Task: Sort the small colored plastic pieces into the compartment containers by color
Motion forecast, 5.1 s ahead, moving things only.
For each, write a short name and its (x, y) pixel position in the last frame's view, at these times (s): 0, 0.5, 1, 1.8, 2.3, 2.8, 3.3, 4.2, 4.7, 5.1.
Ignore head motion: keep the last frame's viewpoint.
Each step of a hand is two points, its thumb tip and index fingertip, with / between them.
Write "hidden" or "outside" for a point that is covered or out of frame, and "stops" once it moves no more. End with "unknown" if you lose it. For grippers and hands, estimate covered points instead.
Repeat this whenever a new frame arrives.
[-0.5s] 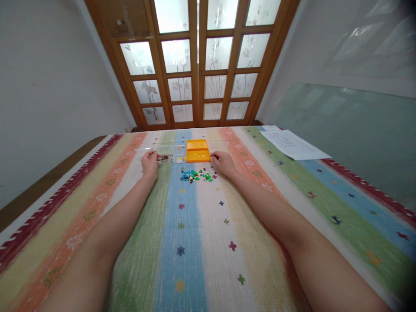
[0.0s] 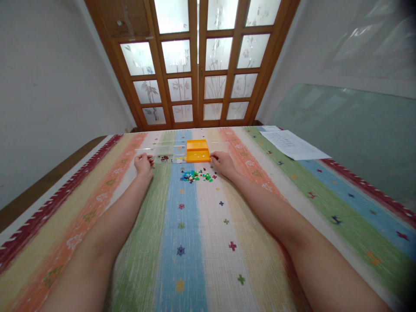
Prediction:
pile of small colored plastic pieces: (198, 176) (195, 175) (189, 171) (191, 171) (193, 170) (199, 171) stops
left hand: (146, 153)/(145, 155) (193, 176)/(193, 169) (189, 173)/(191, 171) (187, 170)/(190, 168) (190, 175)/(195, 171) (195, 183)/(201, 175) (197, 182)/(202, 178) (196, 180)/(198, 180) stops
right hand: (213, 158)/(209, 158) (200, 179)/(197, 171) (194, 175)/(194, 172) (201, 176)/(202, 169) (202, 172)/(200, 168) (204, 168)/(203, 168) (211, 171)/(211, 171) (208, 173)/(209, 173) (209, 163)/(209, 164) (213, 158)/(210, 157)

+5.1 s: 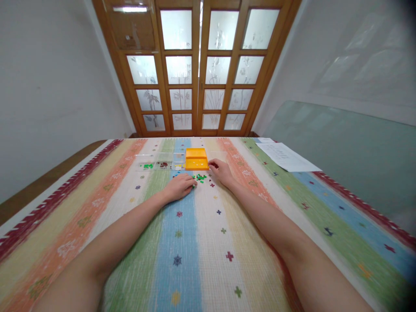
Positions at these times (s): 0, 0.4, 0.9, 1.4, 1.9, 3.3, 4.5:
small green plastic piece: hidden hidden (181, 171) (150, 156) hidden hidden hidden
left hand: (192, 188)/(196, 188) (190, 186)/(194, 185) (180, 174)/(182, 173) (147, 159)/(147, 157) (148, 161)/(149, 159) (173, 176)/(174, 176) (165, 166)/(165, 167)
right hand: (211, 166)/(208, 165) (211, 166)/(209, 166) (211, 165)/(207, 161) (212, 164)/(209, 161) (211, 165)/(208, 163) (210, 167)/(207, 166) (188, 190)/(183, 182)

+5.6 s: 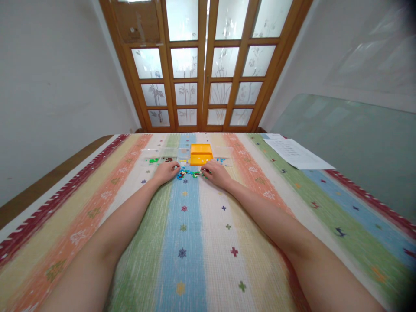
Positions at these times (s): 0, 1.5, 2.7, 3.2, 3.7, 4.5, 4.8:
left hand: (180, 168)/(179, 169) (180, 169)/(180, 170) (189, 176)/(190, 176) (191, 179)/(194, 177) (191, 178)/(193, 177) (163, 157)/(164, 156) (156, 156)/(156, 155)
right hand: (203, 171)/(202, 172) (226, 157)/(224, 157) (209, 168)/(208, 168) stops

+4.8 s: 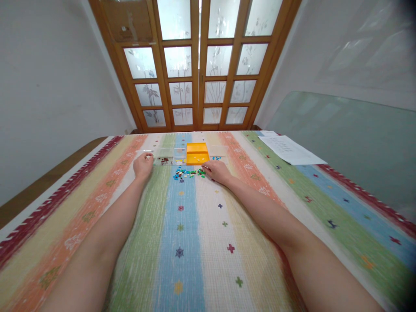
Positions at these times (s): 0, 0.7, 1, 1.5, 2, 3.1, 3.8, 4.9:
left hand: (152, 157)/(152, 156) (151, 158)/(150, 156) (157, 158)/(156, 155) (160, 159)/(161, 156) (162, 160)/(163, 157) stops
right hand: (203, 168)/(204, 169) (192, 175)/(190, 171) (190, 181)/(186, 174) (191, 182)/(187, 180) (191, 182)/(187, 180) (192, 177)/(192, 178) (194, 178)/(194, 178) (220, 155)/(218, 154)

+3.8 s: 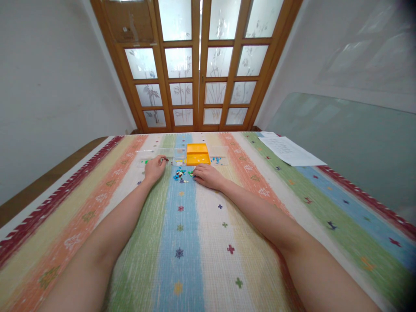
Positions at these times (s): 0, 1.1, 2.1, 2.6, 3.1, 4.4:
left hand: (165, 161)/(166, 159) (163, 160)/(165, 158) (164, 161)/(167, 160) (166, 162)/(168, 160) (194, 182)/(197, 178) (182, 170)/(183, 169)
right hand: (194, 178)/(195, 179) (220, 155)/(218, 155) (212, 162)/(209, 161) (204, 173)/(202, 174) (209, 166)/(205, 167) (206, 167)/(203, 168)

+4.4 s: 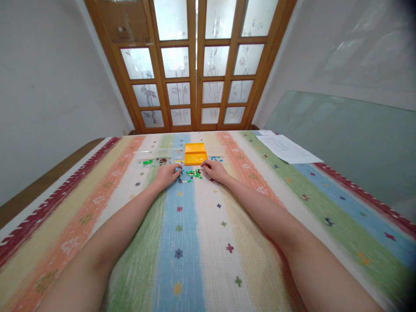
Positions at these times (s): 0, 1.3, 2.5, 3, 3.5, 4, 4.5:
left hand: (181, 170)/(181, 169) (160, 160)/(161, 159) (175, 172)/(177, 170) stops

